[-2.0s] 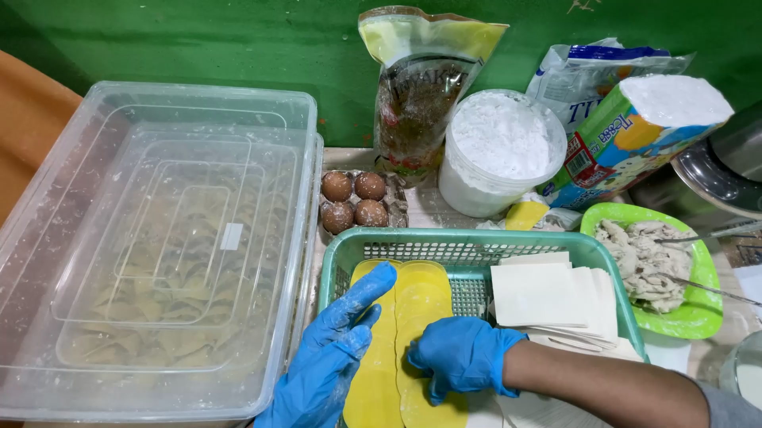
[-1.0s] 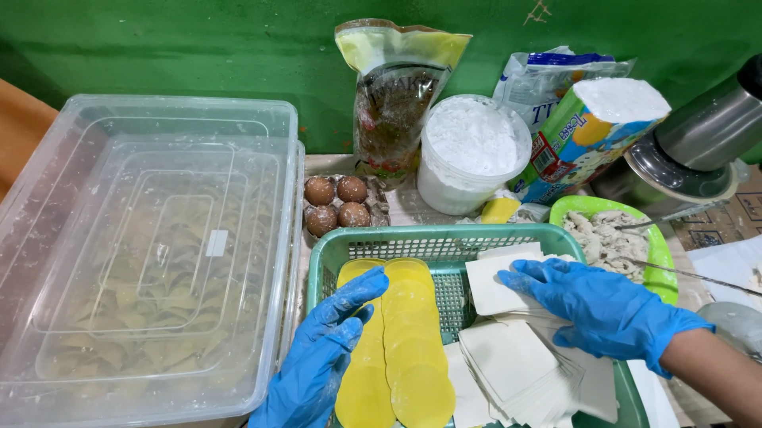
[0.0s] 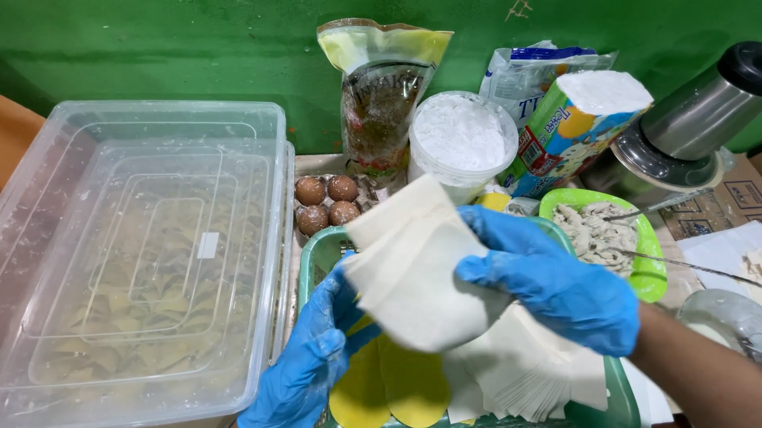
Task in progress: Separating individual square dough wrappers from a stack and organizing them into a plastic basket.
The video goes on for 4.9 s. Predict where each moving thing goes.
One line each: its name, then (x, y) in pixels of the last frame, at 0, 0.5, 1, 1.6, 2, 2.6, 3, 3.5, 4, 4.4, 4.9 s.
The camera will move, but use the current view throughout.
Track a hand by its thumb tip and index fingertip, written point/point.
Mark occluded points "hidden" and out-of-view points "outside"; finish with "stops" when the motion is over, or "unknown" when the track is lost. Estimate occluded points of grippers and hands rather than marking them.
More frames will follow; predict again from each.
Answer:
stack of white square wrappers: (419, 267) (352, 281) (342, 267) (351, 281) (345, 284) (352, 283) (354, 282) (353, 297) stops
fanned bunch of white square wrappers: (518, 369) (518, 369) (496, 350) (494, 287) (357, 270) (356, 280) (358, 280) hidden hidden hidden hidden
small bunch of white square wrappers: hidden hidden (502, 286) hidden hidden (480, 283) (488, 278) (353, 267) (347, 276) stops
left hand: (344, 331)/(357, 257) (330, 311)/(321, 280) (342, 302)/(325, 280) (329, 306)/(325, 277) (331, 304)/(330, 277) (323, 304)/(320, 286) (323, 305)/(324, 281) (297, 306)/(318, 299) (300, 316)/(332, 280) (295, 309)/(314, 299) (295, 309)/(315, 298)
right hand: (460, 269)/(424, 229) (426, 294)/(414, 266) (495, 388)/(519, 321) (512, 307)/(523, 281) (369, 263)/(357, 241) (486, 313)/(486, 257) (506, 268)/(494, 271) (415, 300)/(344, 274) (394, 345)/(340, 273) (542, 368)/(503, 279) (524, 359)/(533, 325)

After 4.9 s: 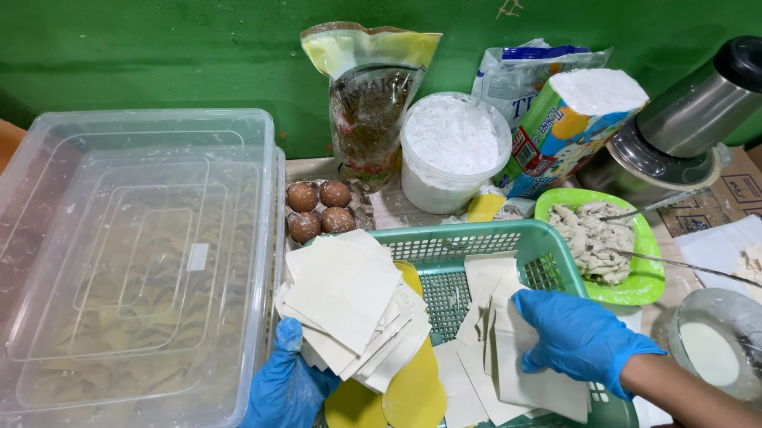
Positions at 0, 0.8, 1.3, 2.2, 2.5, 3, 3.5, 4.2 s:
stack of white square wrappers: (350, 309) hidden hidden (359, 318) (365, 323) (366, 321) (365, 330) (365, 322)
bunch of white rectangular wrappers: (538, 363) (381, 307) (373, 312) (366, 315) (370, 321) (373, 320) hidden hidden
bunch of white square wrappers: hidden (513, 325) (513, 325) (506, 318) (501, 321) (536, 245) (376, 328) (368, 320)
right hand: (525, 365)/(534, 330) (369, 297)/(339, 261) (428, 246)/(424, 234) (521, 332)/(529, 307) (526, 342)/(509, 290) (557, 240)/(548, 218) (354, 297)/(329, 268) (452, 256)/(438, 262)

